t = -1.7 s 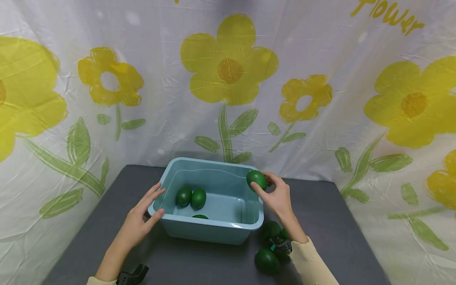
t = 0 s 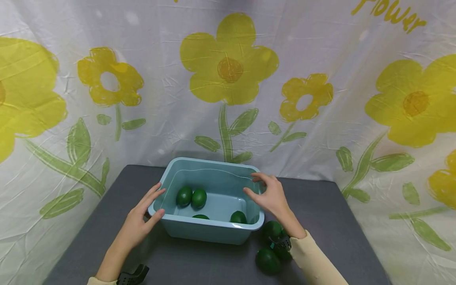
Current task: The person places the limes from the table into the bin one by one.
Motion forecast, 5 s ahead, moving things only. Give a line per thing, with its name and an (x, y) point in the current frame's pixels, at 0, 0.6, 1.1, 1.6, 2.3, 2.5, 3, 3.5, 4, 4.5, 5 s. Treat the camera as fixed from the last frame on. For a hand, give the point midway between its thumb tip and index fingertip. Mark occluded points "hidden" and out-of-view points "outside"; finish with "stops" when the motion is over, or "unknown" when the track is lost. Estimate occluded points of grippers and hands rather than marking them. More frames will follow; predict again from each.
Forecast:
green lime: (292, 235) (292, 235) (292, 235) (292, 235) (292, 235) (292, 235) (292, 236) (292, 234) (297, 219) (297, 208) (298, 200)
right hand: (243, 182) (261, 180) (278, 185) (285, 198) (290, 218) (290, 223) (286, 230) (287, 229) (292, 214) (294, 205) (294, 197)

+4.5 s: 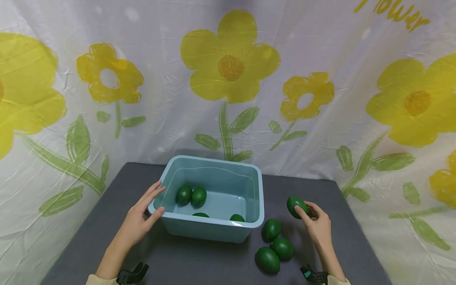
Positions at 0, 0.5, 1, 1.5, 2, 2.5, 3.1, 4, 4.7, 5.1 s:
green lime: (297, 207) (298, 199) (294, 191) (282, 184) (268, 181) (256, 180) (248, 182) (239, 200) stops
right hand: (294, 204) (294, 196) (289, 188) (278, 182) (264, 178) (251, 178) (243, 180) (243, 180) (258, 179) (269, 181)

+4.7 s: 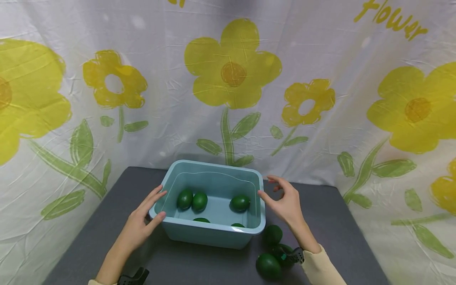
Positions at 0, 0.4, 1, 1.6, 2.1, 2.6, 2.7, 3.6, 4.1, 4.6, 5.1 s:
green lime: (272, 235) (272, 235) (272, 235) (272, 235) (274, 236) (273, 236) (273, 236) (280, 216) (283, 206) (284, 198) (280, 188)
right hand: (259, 184) (270, 185) (275, 204) (270, 224) (268, 231) (267, 233) (267, 233) (275, 211) (279, 203) (280, 195) (276, 186)

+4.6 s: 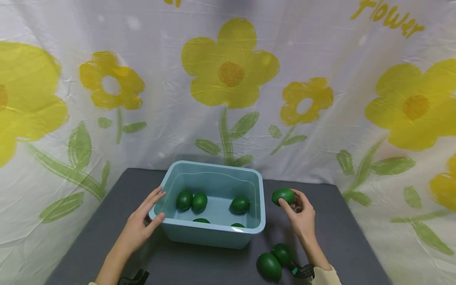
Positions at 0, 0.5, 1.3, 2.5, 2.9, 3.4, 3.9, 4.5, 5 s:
green lime: (283, 197) (279, 188) (268, 181) (213, 220) stops
right hand: (279, 194) (276, 186) (265, 179) (245, 184) (249, 185) (258, 186) (268, 193) (275, 208) (274, 226)

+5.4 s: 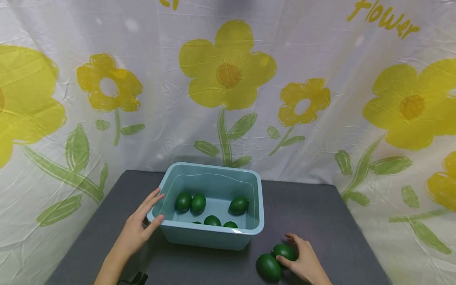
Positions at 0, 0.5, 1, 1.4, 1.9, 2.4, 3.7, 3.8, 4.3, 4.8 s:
green lime: (284, 254) (287, 255) (292, 241) (294, 229) (289, 212) (284, 198) (250, 186) (249, 186) (247, 188) (233, 218)
right hand: (276, 245) (277, 251) (284, 235) (288, 222) (282, 208) (277, 194) (245, 184) stops

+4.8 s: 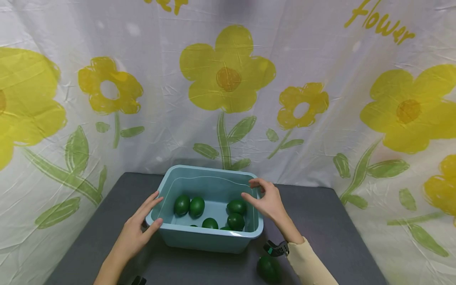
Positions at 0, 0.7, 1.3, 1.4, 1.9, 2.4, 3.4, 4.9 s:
green lime: (269, 268) (269, 268) (269, 268) (269, 268) (269, 268) (269, 268) (268, 271) (287, 231)
right hand: (241, 187) (253, 187) (272, 197) (274, 200) (275, 215) (269, 238) (262, 264) (282, 226)

